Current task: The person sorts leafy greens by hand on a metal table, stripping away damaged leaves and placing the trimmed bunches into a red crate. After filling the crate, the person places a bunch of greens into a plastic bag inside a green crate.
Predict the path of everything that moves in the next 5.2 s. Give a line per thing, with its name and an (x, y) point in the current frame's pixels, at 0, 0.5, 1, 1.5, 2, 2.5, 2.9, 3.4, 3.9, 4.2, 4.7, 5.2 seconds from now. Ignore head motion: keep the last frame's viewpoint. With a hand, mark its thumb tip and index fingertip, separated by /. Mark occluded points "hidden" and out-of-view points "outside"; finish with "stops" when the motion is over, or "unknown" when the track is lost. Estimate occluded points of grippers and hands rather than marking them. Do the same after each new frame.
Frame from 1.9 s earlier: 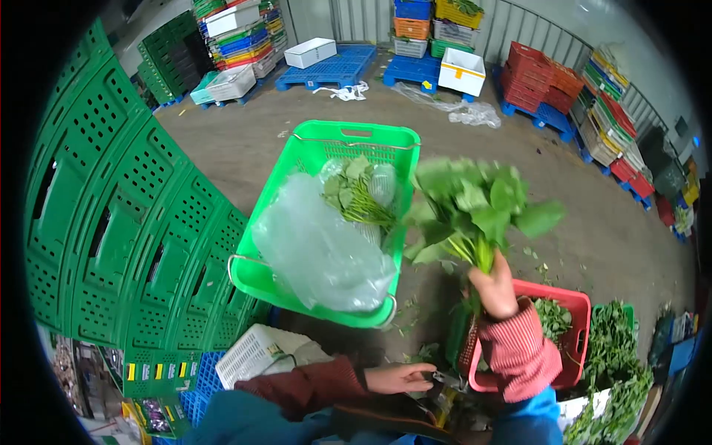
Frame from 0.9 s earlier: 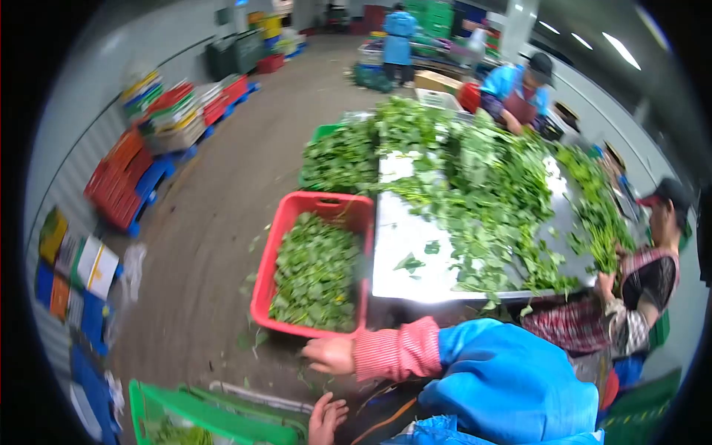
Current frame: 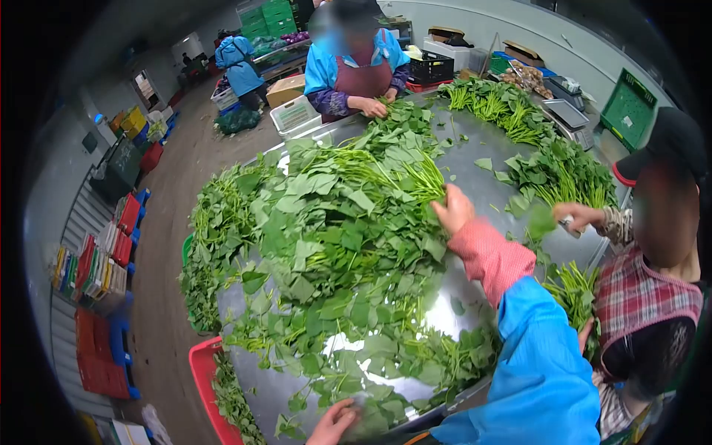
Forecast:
bunch of long-stemmed leafy greens: (400, 178) (411, 166) (410, 175) (402, 160) (451, 156) (444, 147) (271, 347) (275, 383) (291, 380) (287, 376) (281, 430) (309, 438)
left hand: (353, 414)/(354, 402) (364, 374)/(363, 366) (361, 369)/(363, 363) (360, 368)/(362, 364) (359, 369)/(361, 364) (342, 356)/(342, 345) (296, 370)/(299, 367) (300, 409)/(301, 402) (305, 412)/(307, 401) (316, 403)/(322, 398) (329, 443)/(337, 426) (313, 415)/(311, 404)
right hand: (432, 207)/(444, 191) (423, 189)/(439, 169) (427, 200)/(435, 166) (415, 180)/(423, 167) (454, 166)/(448, 173) (460, 188)/(450, 194) (323, 384)/(317, 376) (316, 398)/(314, 406) (333, 377)/(322, 396) (318, 416)/(318, 406) outside (405, 370)/(407, 363)

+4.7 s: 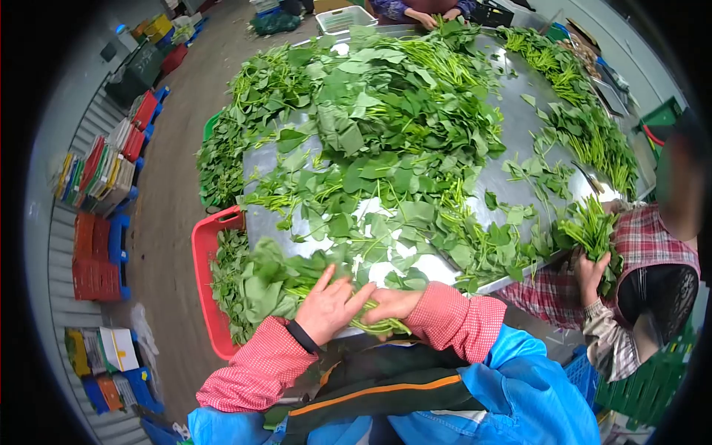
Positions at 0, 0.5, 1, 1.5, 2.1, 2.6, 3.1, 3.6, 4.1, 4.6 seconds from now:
bunch of long-stemmed leafy greens: (300, 284) (325, 305) (339, 299) (345, 294) (299, 290) (309, 238) (286, 247) stops
small white-handled knife: hidden hidden (342, 251) hidden hidden hidden (480, 241) stops
bunch of trimmed green shoots: hidden hidden hidden hidden hidden hidden hidden (286, 285) (267, 288) (241, 297)
left hand: (349, 310)/(366, 284) (339, 272)/(337, 260) (351, 276)/(354, 265) (366, 281)/(367, 267) (320, 271)/(313, 246) (321, 298)/(315, 267) (320, 304)/(307, 289) (311, 289)/(311, 298) (272, 301)/(273, 300) (265, 312)/(268, 303)
right hand: (359, 318)/(355, 317) (439, 243)/(443, 236) (373, 266)/(377, 257) (390, 261)/(389, 247) (435, 232)/(435, 222) (458, 232)/(464, 217) (353, 259)/(362, 254) (335, 297)/(337, 298) (401, 249)/(389, 229) (346, 257)/(352, 262)

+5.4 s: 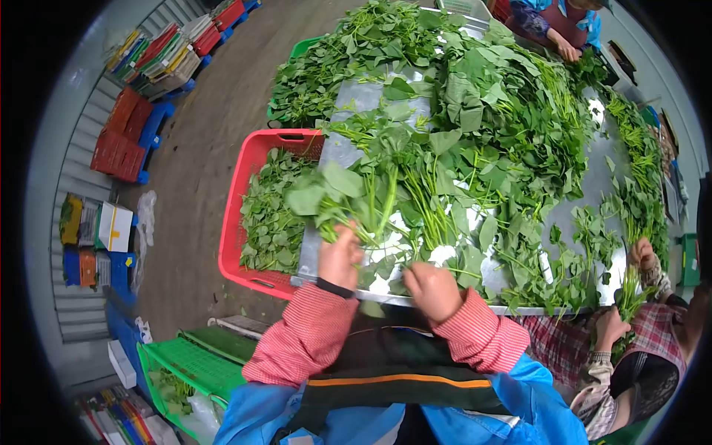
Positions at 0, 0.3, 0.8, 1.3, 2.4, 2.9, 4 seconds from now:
bunch of trimmed green shoots: (339, 206) (340, 207) (341, 210) (346, 218) (315, 215) (346, 219) (346, 215)
left hand: (356, 226)/(352, 231) (362, 229)/(356, 235) (353, 232)/(356, 233) (350, 244)/(356, 246) (335, 238)/(342, 245) (384, 251)/(380, 255) (358, 258)/(363, 255)
right hand: (406, 273)/(415, 275) (394, 250)/(404, 249) (452, 224)/(454, 217) (393, 248)/(395, 253) (430, 218)/(425, 226) (381, 319)/(377, 313) (366, 235)/(382, 234)

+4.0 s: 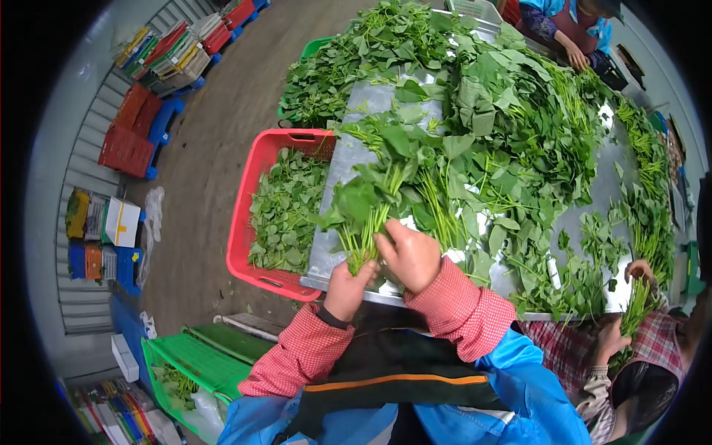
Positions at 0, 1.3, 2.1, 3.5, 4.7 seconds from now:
bunch of trimmed green shoots: (358, 217) (339, 211) (326, 211) (355, 222) (358, 213)
left hand: (370, 261)/(375, 257) (374, 245)/(371, 249) (351, 241)/(354, 243) (386, 256)/(382, 251) (398, 249)/(391, 247)
right hand: (378, 237)/(395, 237) (386, 269)/(395, 257) (384, 270)/(396, 269) (403, 264)/(411, 265) (412, 256)/(413, 256)

